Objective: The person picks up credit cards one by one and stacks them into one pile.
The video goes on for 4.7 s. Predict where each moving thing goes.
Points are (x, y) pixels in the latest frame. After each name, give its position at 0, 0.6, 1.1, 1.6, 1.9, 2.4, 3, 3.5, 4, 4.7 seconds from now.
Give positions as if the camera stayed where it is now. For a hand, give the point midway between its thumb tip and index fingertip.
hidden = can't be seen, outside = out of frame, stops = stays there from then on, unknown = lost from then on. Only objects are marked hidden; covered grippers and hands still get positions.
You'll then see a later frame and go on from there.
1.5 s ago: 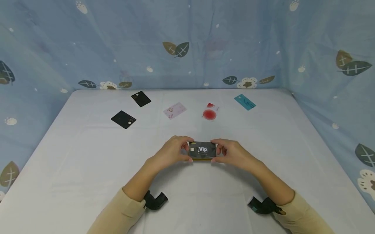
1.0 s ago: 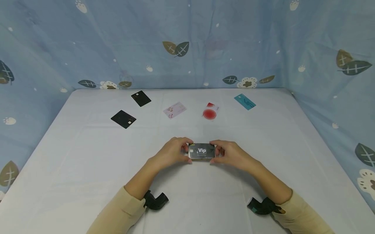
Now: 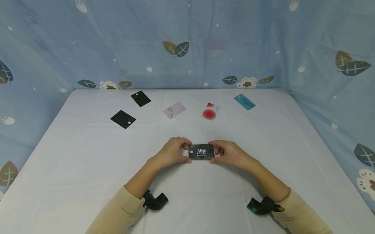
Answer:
left hand: (190, 154) (190, 155) (190, 155) (189, 154) (188, 154) (186, 146) (189, 130) (193, 121) (199, 113) (204, 111)
right hand: (208, 154) (209, 154) (209, 154) (211, 154) (212, 154) (215, 145) (217, 132) (220, 122) (217, 114) (215, 114)

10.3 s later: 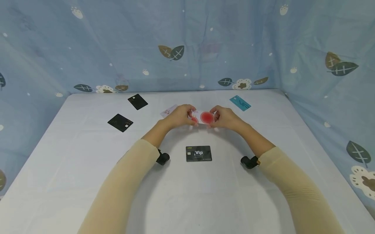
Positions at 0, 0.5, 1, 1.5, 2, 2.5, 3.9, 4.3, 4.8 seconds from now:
white card with red circles: (203, 117) (202, 122) (201, 126) (199, 133) (200, 140) (199, 147) (199, 153) stops
left hand: (195, 118) (194, 123) (193, 128) (190, 135) (189, 143) (188, 150) (188, 156) stops
right hand: (209, 120) (209, 124) (208, 128) (206, 136) (206, 144) (206, 150) (206, 157) stops

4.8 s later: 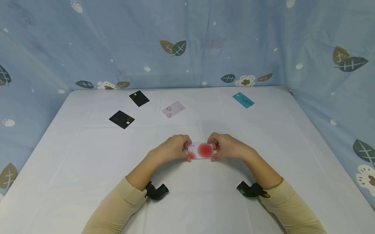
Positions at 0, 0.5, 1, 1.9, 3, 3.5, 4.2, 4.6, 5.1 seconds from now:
white card with red circles: (200, 151) (200, 151) (200, 151) (209, 156) stops
left hand: (189, 154) (189, 154) (189, 154) (201, 138) (223, 115) (230, 107) (240, 107) (241, 110) (242, 113)
right hand: (209, 154) (209, 154) (209, 154) (218, 137) (238, 116) (246, 109) (250, 107) (248, 109) (247, 112)

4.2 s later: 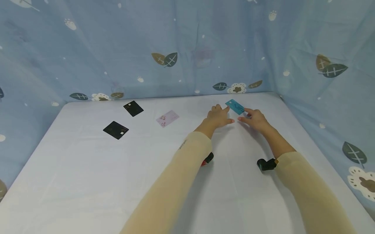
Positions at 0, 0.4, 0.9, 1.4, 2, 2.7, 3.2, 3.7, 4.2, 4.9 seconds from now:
teal VIP card: (236, 107) (235, 107) (234, 110) (232, 111) (230, 112) (229, 114) (228, 117) (227, 121) stops
left hand: (231, 113) (233, 116) (234, 119) (232, 121) (227, 119) (225, 120) (223, 118) (220, 119) stops
right hand: (242, 113) (239, 114) (239, 118) (239, 116) (235, 114) (235, 116) (234, 119) (233, 122) stops

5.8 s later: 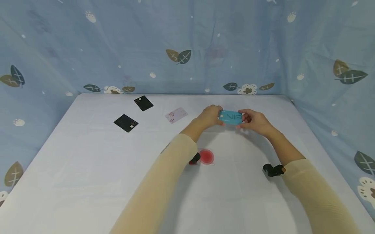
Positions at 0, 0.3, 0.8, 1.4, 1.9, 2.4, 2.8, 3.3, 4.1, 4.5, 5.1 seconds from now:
teal VIP card: (231, 118) (228, 117) (223, 119) (215, 125) (207, 135) (203, 141) (202, 145) (203, 150) (202, 156) stops
left hand: (223, 117) (221, 117) (215, 119) (205, 126) (196, 136) (193, 143) (192, 148) (193, 153) (191, 158) stops
right hand: (238, 119) (236, 120) (231, 122) (224, 127) (217, 137) (211, 144) (210, 148) (210, 153) (209, 160) stops

